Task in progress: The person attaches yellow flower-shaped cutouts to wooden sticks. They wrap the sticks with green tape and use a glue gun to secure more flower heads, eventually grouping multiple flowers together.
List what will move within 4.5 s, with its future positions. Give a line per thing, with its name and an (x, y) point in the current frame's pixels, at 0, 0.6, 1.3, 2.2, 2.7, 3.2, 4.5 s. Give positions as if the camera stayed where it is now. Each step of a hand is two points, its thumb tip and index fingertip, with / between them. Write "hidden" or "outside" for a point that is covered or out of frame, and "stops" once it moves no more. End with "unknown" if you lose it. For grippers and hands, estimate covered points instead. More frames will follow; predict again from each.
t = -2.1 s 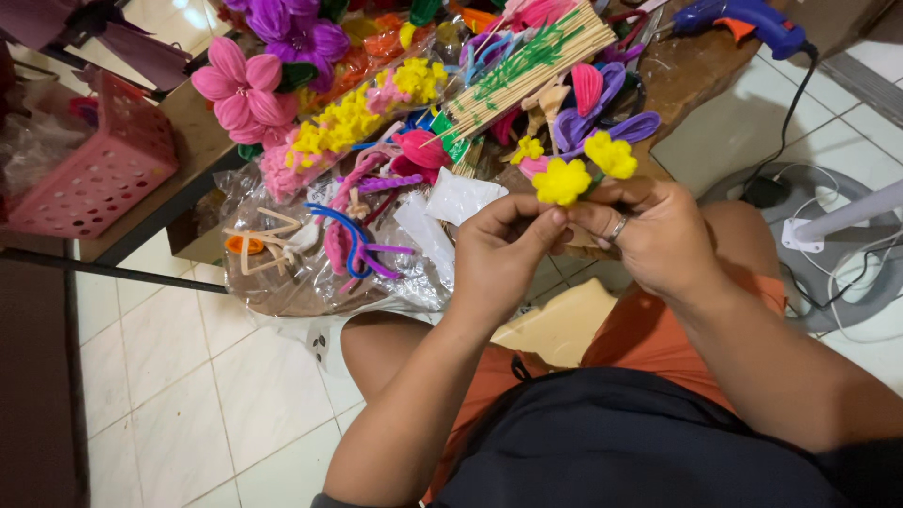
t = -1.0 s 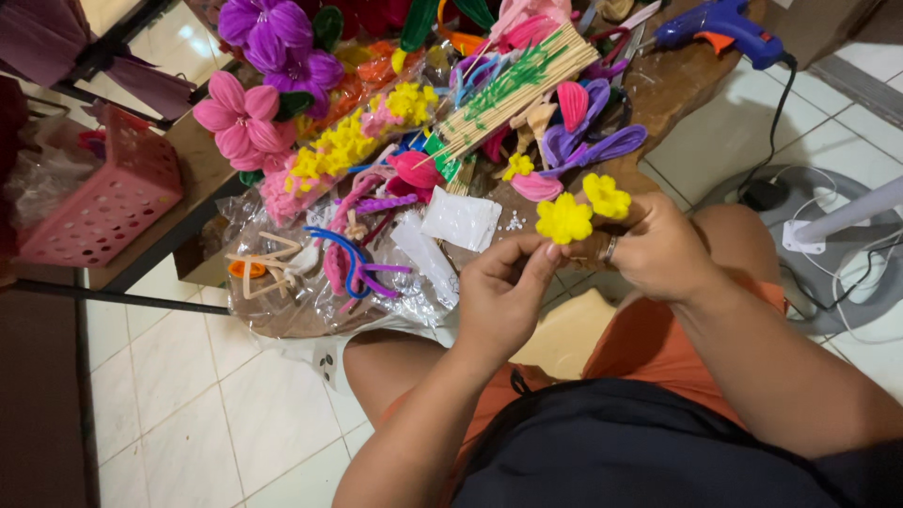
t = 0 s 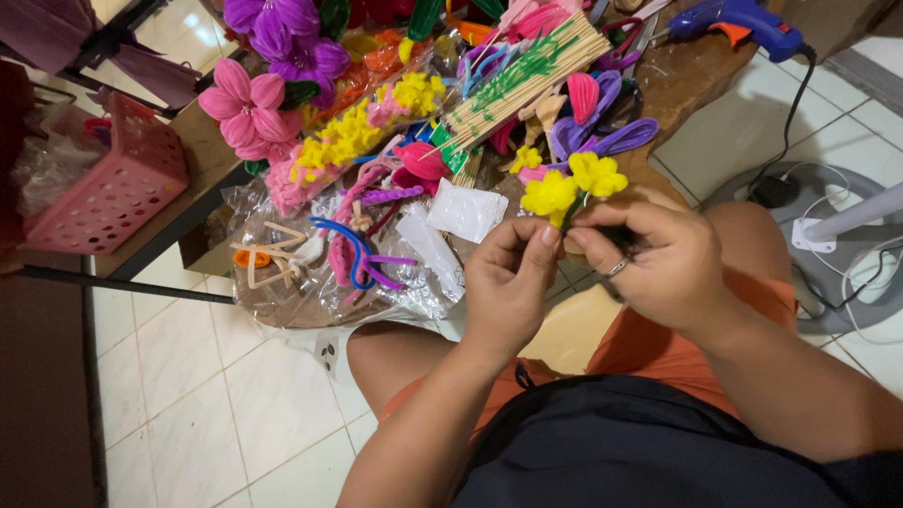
wooden stick with yellow flowers: (576, 195) (603, 241) (591, 206) (625, 256) (624, 220) (625, 208) (615, 199)
left hand: (548, 227)/(558, 235) (581, 270)/(582, 281) (571, 248)/(577, 245) (594, 290)/(599, 304) (581, 250)/(589, 258) (590, 239)/(592, 229) (586, 236)/(595, 235)
right hand: (571, 233)/(579, 219) (589, 247)/(597, 254) (581, 232)/(582, 229) (609, 273)/(593, 253) (617, 243)/(605, 227) (609, 225)/(608, 209) (592, 234)/(596, 220)

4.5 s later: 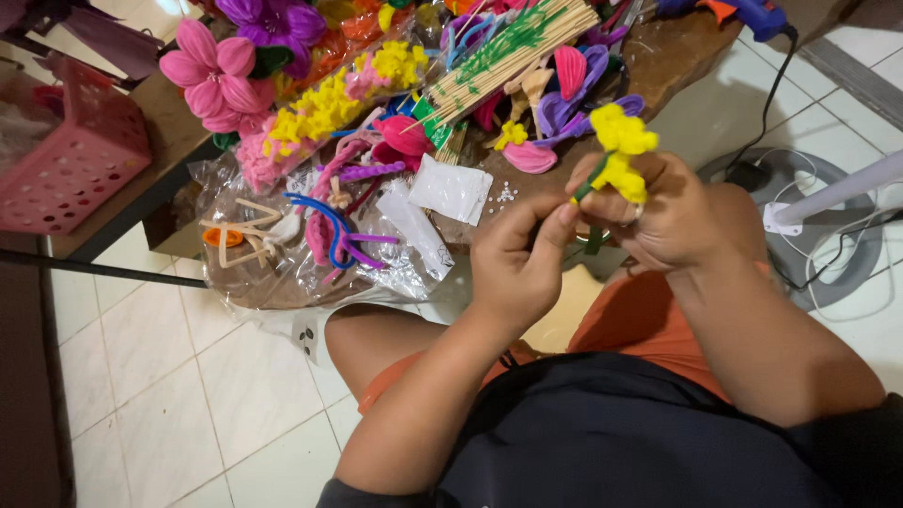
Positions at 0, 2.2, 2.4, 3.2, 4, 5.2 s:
wooden stick with yellow flowers: (600, 169) hidden (789, 350) (667, 163) (640, 162) (619, 185)
roll of green tape: hidden (586, 211) (616, 177) hidden hidden hidden
left hand: (571, 206)/(579, 205) (568, 213)/(578, 205) (588, 177)/(606, 170) (593, 225)/(591, 222) (571, 237)/(587, 222) (576, 239)/(597, 244)

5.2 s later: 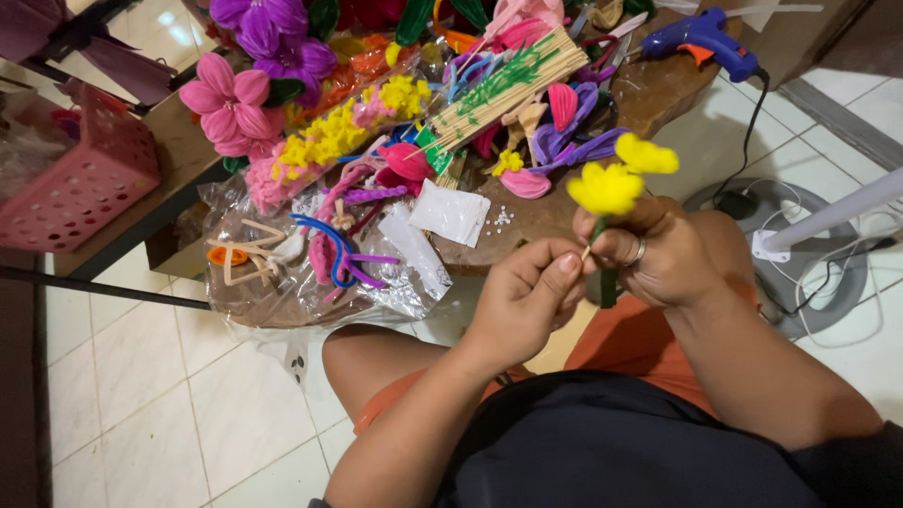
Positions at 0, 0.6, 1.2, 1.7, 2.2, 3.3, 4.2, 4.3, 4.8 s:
wooden stick with yellow flowers: (610, 205) (627, 205) (622, 251) (643, 228) (633, 199) (602, 175) (479, 49) (466, 45) (450, 48)
yellow pipe-cleaner flower: hidden hidden hidden hidden (500, 54) (403, 50) (429, 52) (437, 51) (377, 33)
yellow pipe-cleaner flower: hidden hidden hidden hidden (502, 111) (425, 79) (440, 83) (447, 82) (434, 106)
left hand: (571, 254)/(590, 260) (575, 263)/(590, 267) (412, 117)/(414, 118) (423, 82)/(417, 79) (472, 66)/(479, 61) (399, 73)/(395, 70) (418, 67)/(421, 50) (426, 64)/(427, 45) (369, 54)/(365, 40)
right hand: (582, 240)/(579, 232) (592, 248)/(588, 243) (589, 282)/(582, 273) (615, 250)/(605, 250) (597, 220)/(596, 221) (583, 204)/(578, 203) (470, 76)/(478, 85) (459, 72)/(465, 77) (447, 75)/(450, 72)

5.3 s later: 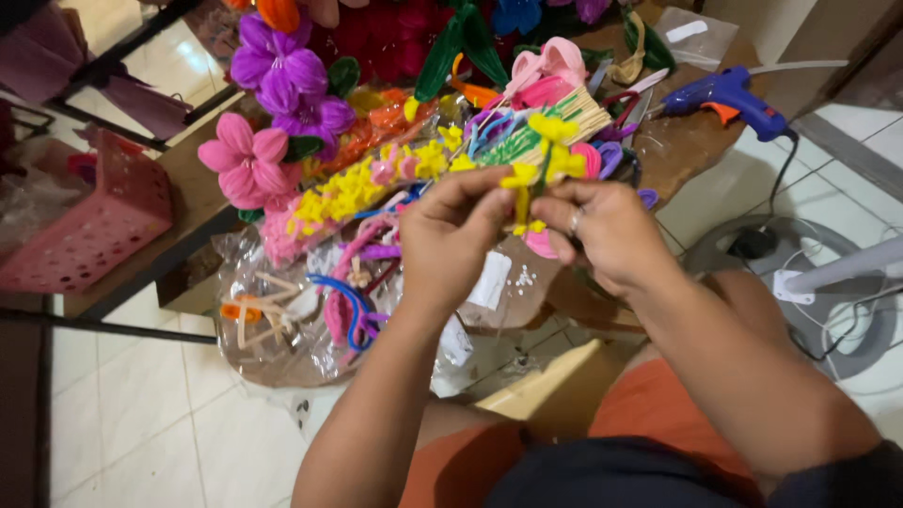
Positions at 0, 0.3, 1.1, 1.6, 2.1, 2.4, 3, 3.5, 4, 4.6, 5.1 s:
wooden stick with yellow flowers: (549, 158) (614, 208) (620, 252) (645, 258) (646, 264) (646, 273) (631, 260) (665, 326) (635, 291) (643, 308) (642, 280)
yellow pipe-cleaner flower: (521, 181) (577, 237) (576, 274) (586, 277) (584, 285) (597, 286) (583, 268) (631, 313) (630, 299) (660, 331) (623, 310)
left hand: (507, 188)/(501, 168) (573, 276)/(549, 237) (574, 309)/(569, 298) (591, 330)/(586, 314) (591, 324)/(587, 312) (596, 328)/(590, 320) (569, 317)/(575, 313) (608, 373)/(613, 365) (592, 345)/(605, 338) (601, 390)/(612, 398) (587, 346)/(594, 331)
right hand: (534, 202)/(536, 208) (577, 256)/(579, 269) (576, 296)/(586, 301) (587, 302)/(603, 289) (587, 303)/(599, 279) (590, 305)/(601, 286) (581, 295)/(593, 295) (619, 362)/(617, 332) (581, 337)/(610, 327) (595, 364)/(611, 326) (602, 312)/(623, 329)

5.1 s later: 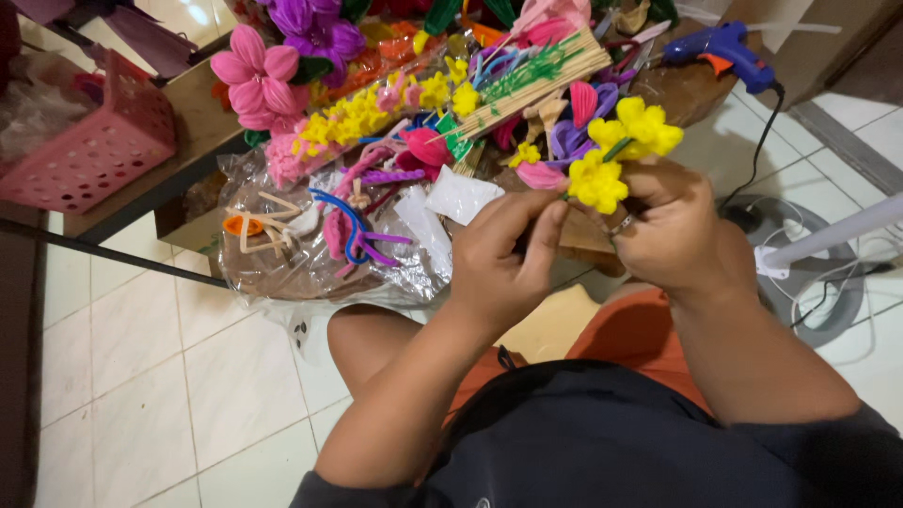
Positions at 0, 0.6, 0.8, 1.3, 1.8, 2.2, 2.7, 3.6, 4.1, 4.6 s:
wooden stick with yellow flowers: (615, 152) (628, 158) (620, 155) (625, 142) (648, 131) (625, 139) (626, 140) (624, 133) (630, 127) (626, 115)
yellow pipe-cleaner flower: (597, 182) (625, 167) (607, 160) (635, 162) (632, 148) (595, 133) (633, 161) (620, 116) (618, 143) (625, 133)
left hand: (561, 205)/(569, 193) (572, 209)/(574, 194) (572, 212)/(583, 203) (569, 203)/(574, 192) (574, 207)/(569, 208) (581, 209)/(587, 213) (574, 210)/(582, 211) (557, 208)/(571, 214) (562, 205)/(565, 209) (564, 203)/(575, 211)
right hand: (578, 191)/(596, 213) (582, 187)/(600, 196) (578, 196)/(594, 199) (581, 179)/(598, 209) (624, 162)/(604, 160) (579, 196)/(573, 194) (578, 200)/(577, 193) (580, 197)/(574, 183) (578, 193)/(579, 181) (577, 190)/(578, 187)

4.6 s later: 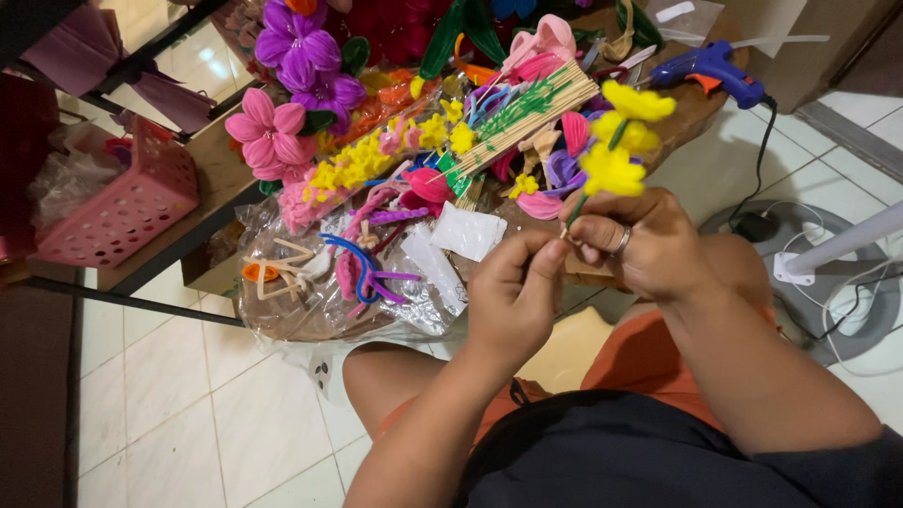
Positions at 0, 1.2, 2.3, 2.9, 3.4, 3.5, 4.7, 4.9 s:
wooden stick with yellow flowers: (611, 152) (620, 145) (557, 168) (528, 176) (519, 181) (518, 174) (455, 176) (363, 279)
roll of green tape: hidden hidden hidden hidden hidden hidden (602, 232) (631, 226)
yellow pipe-cleaner flower: (612, 169) (631, 123) (549, 177) (539, 181) (494, 176) (520, 181) (451, 186) (354, 298)
left hand: (557, 241)/(569, 247) (560, 238)/(563, 242) (570, 218)/(559, 222) (545, 213)/(540, 214) (553, 221)/(552, 219) (554, 215)/(559, 215) (504, 241)/(498, 229) (427, 323)/(428, 321)
right hand: (573, 224)/(574, 220) (583, 211)/(577, 197) (560, 239)/(567, 232) (555, 248)/(559, 232) (554, 253)/(558, 238) (555, 253)/(558, 239) (614, 247)/(601, 236) (624, 274)/(617, 251)

